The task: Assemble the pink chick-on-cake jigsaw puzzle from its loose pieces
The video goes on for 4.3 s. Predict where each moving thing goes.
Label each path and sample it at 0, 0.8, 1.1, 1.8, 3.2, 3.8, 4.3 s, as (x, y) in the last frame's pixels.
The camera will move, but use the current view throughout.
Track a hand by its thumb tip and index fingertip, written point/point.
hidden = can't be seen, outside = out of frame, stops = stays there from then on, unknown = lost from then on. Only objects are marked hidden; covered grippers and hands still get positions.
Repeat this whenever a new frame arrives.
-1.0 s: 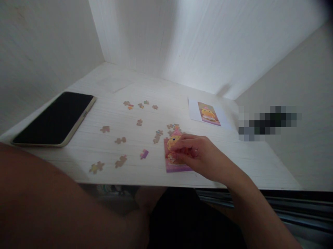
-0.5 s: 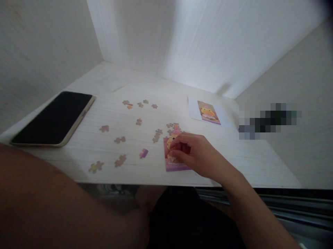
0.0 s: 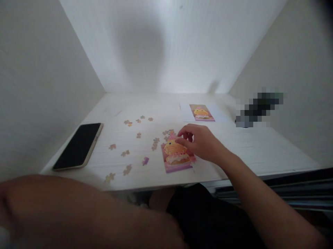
partly assembled pink chick jigsaw puzzle: (176, 154) (174, 151) (176, 149) (177, 147) stops
left hand: (182, 243)/(190, 238) (164, 157)/(170, 156) (165, 157)/(169, 157) (169, 157)/(174, 155) (171, 158)/(173, 154) (169, 157)/(173, 154) (167, 157)/(173, 157)
right hand: (178, 139)/(179, 139) (174, 173)/(170, 164) (179, 172)/(175, 167) (180, 168)/(175, 160) (179, 157)/(178, 156) (174, 156)/(174, 154) (172, 156)/(175, 157)

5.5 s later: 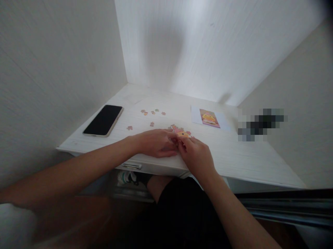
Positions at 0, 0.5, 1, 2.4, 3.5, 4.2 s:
partly assembled pink chick jigsaw puzzle: (183, 138) (184, 143) (184, 138) (191, 142) (186, 145) (187, 146)
small pink jigsaw piece: hidden hidden (176, 139) (193, 133) (195, 135) (196, 136)
left hand: (176, 154)/(178, 153) (174, 153)/(179, 153) (175, 153)/(181, 153) (196, 134)/(189, 133) (188, 154)/(192, 140) (187, 153)/(191, 140)
right hand: (181, 143)/(179, 142) (186, 148)/(184, 141) (180, 149)/(175, 144) (195, 134)/(195, 133) (196, 137)/(195, 135) (196, 135)/(197, 132)

